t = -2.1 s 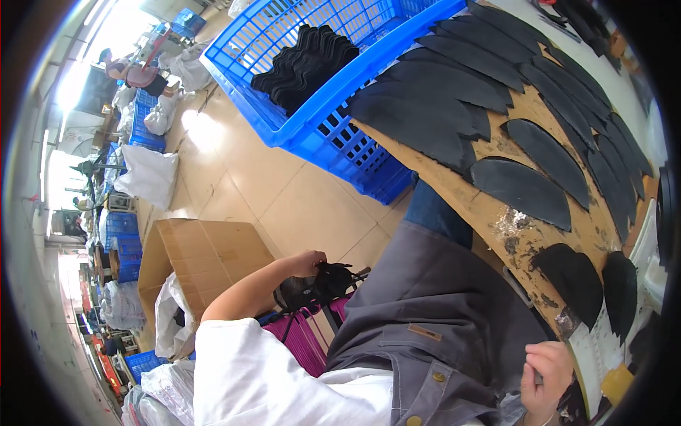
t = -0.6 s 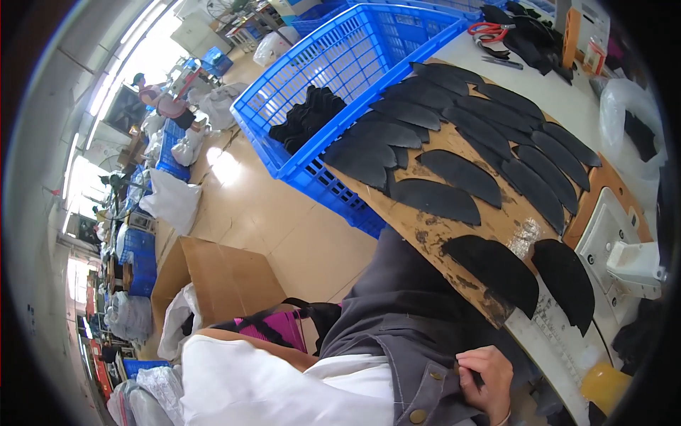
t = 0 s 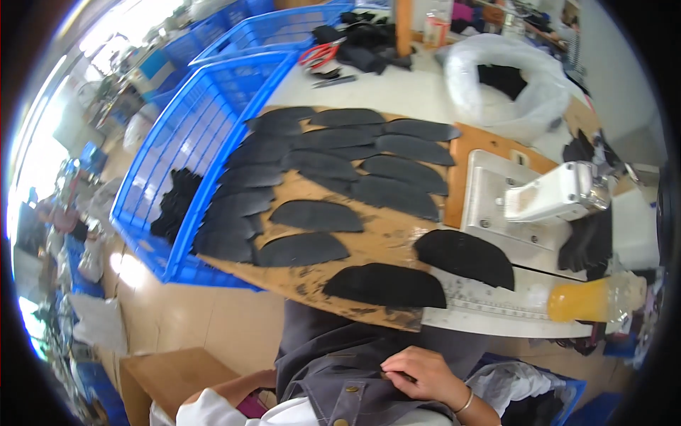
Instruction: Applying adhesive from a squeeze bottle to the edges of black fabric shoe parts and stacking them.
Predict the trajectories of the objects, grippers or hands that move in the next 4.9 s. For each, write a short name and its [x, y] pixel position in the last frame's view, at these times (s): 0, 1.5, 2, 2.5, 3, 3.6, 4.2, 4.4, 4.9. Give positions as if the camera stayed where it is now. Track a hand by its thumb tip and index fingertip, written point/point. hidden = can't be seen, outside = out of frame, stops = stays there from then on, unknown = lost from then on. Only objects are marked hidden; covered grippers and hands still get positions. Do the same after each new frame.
stack of black fabric shoe parts: [385, 285] [393, 295] [404, 309] [387, 287] [386, 287] [390, 289] [383, 288] [387, 287] [393, 282]
left hand: [287, 379]/[282, 368] [378, 297]/[350, 293] [412, 283]/[391, 305] [365, 285]/[369, 261] [359, 283]/[361, 265] [360, 311]/[366, 270] [357, 309]/[364, 263] [362, 307]/[367, 262] [370, 313]/[376, 258]
right hand: [387, 374]/[386, 368] [441, 302]/[448, 284] [427, 304]/[426, 278] [426, 283]/[426, 274] [423, 287]/[424, 276] [420, 294]/[429, 278] [408, 301]/[428, 284] [411, 298]/[424, 282] [422, 285]/[421, 270]

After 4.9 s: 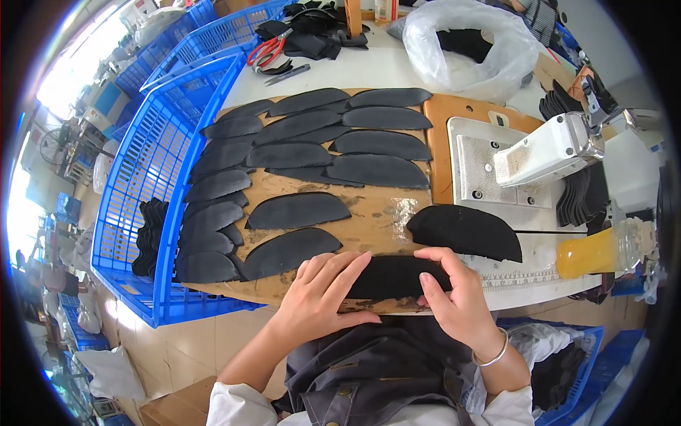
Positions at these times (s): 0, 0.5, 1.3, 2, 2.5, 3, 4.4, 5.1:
stack of black fabric shoe parts: [392, 277] [384, 280] [375, 281] [380, 282] [373, 282] stops
left hand: [375, 315]/[368, 256] [364, 313]/[356, 254] [344, 306]/[347, 279] [331, 303]/[332, 293] [300, 310]/[298, 299] [272, 359]/[264, 347] [245, 358]/[241, 352] [363, 317]/[367, 313]
right hand: [425, 275]/[419, 258] [423, 270]/[417, 252] [419, 279]/[415, 252] [488, 330]/[507, 298] [472, 331]/[468, 323] [443, 338]/[437, 332] [384, 315]/[383, 308] [397, 312]/[392, 299]

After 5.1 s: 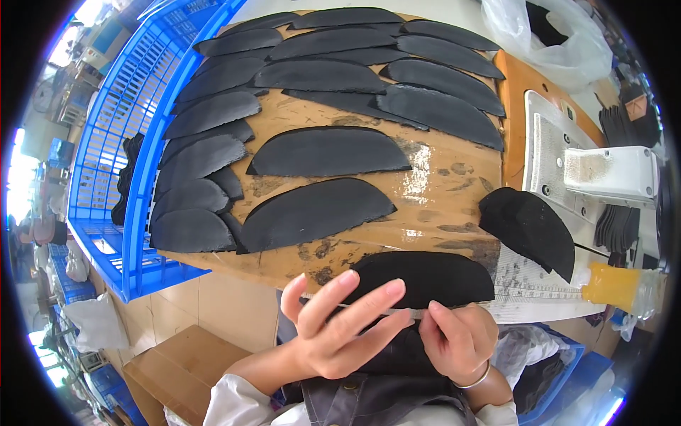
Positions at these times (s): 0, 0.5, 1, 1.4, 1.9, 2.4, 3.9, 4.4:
left hand: [390, 315]/[398, 313] [341, 308]/[331, 302] [180, 296]/[170, 289] [101, 303]/[107, 304] [149, 324]/[140, 323] [151, 316]/[150, 318] [286, 316]/[388, 349] [430, 367]/[446, 356]
right hand: [428, 310]/[433, 300] [427, 307]/[430, 302] [446, 295]/[448, 292] [453, 289]/[453, 286] unknown

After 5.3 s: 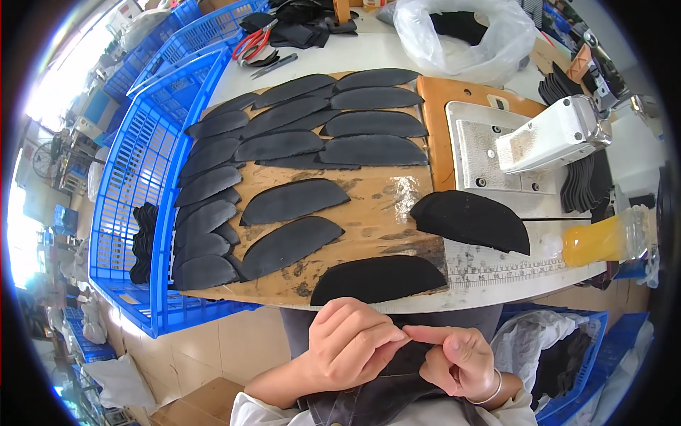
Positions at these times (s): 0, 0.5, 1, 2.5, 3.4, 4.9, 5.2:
squeeze bottle of yellow adhesive: [604, 239] [604, 239] [604, 239] [604, 239] [611, 238] [523, 349] [591, 306]
left hand: [401, 331]/[396, 329] [395, 351]/[391, 340] [390, 338]/[401, 334] [374, 340]/[388, 332] [357, 361]/[349, 350] [453, 354]/[483, 301] [345, 323]/[345, 308]
right hand: [455, 337]/[404, 331] [472, 326]/[418, 319] [448, 344]/[414, 325] [451, 346]/[458, 338] [593, 257]/[614, 241] [479, 385]/[537, 304] [601, 340]/[605, 254]

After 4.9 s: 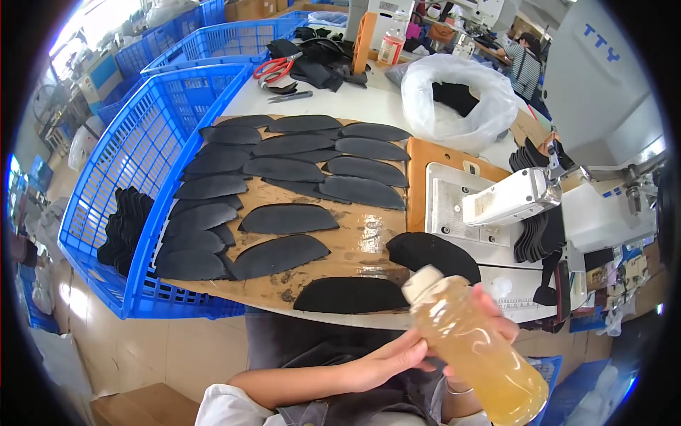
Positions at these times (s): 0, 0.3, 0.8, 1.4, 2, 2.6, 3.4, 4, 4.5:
squeeze bottle of yellow adhesive: [477, 349] [523, 320] [293, 286] [252, 291] [302, 286] [348, 329] [477, 343] [504, 315] [476, 294]
black fabric shoe part: hidden hidden hidden hidden hidden [359, 296] [359, 296] [386, 298] [384, 293]
left hand: [416, 358]/[440, 323] [320, 330]/[324, 315] [310, 316]/[304, 311] [309, 320]/[310, 310] [307, 318]/[308, 312] [305, 313]/[305, 311] [307, 319]/[300, 311] [376, 322]/[376, 307] [375, 306]/[370, 298]
right hand: [440, 386]/[486, 320] [548, 348]/[548, 288] [339, 331]/[403, 226] [302, 329]/[354, 239] [344, 314]/[386, 251] [396, 356]/[474, 261] [466, 344]/[510, 296] [518, 335]/[500, 298] [470, 335]/[441, 283]

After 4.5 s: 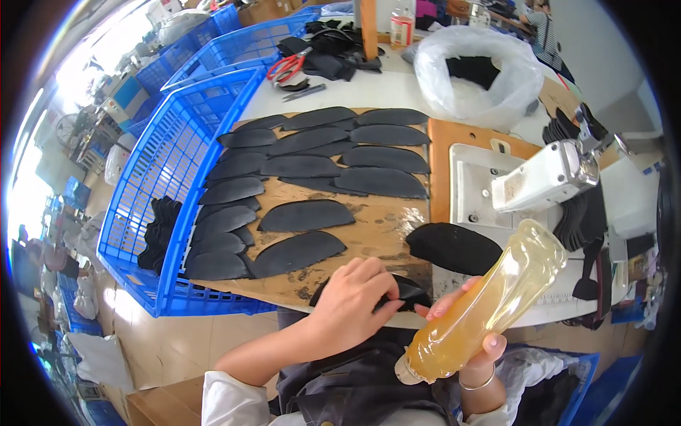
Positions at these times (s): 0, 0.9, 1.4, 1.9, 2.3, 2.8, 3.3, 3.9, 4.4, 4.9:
squeeze bottle of yellow adhesive: [484, 307] [480, 304] [488, 309] [425, 302] [397, 309] [505, 321] [397, 341] [579, 349] [525, 323] [486, 320]
black fabric shoe part: [406, 291] [309, 191] [301, 194] [294, 195] stops
black fabric shoe part: hidden [377, 291] [377, 291] [377, 291] [377, 291] [377, 291] [377, 291] [377, 291] [422, 293] [418, 288]
left hand: [396, 304]/[390, 296] [311, 203]/[307, 201] [310, 204]/[286, 189] [318, 315]/[321, 302] [325, 314]/[324, 307] [332, 314]/[330, 308] [326, 316]/[330, 306] [335, 323]/[319, 312] [413, 322]/[410, 311] [409, 306]/[404, 303]
right hand: [492, 343]/[467, 281] [487, 333]/[468, 280] [496, 339]/[479, 282] [367, 336]/[416, 241] [328, 324]/[369, 249] [436, 333]/[491, 283] [333, 356]/[351, 276] [566, 361]/[590, 302] [555, 328]/[533, 293] [517, 330]/[484, 288]

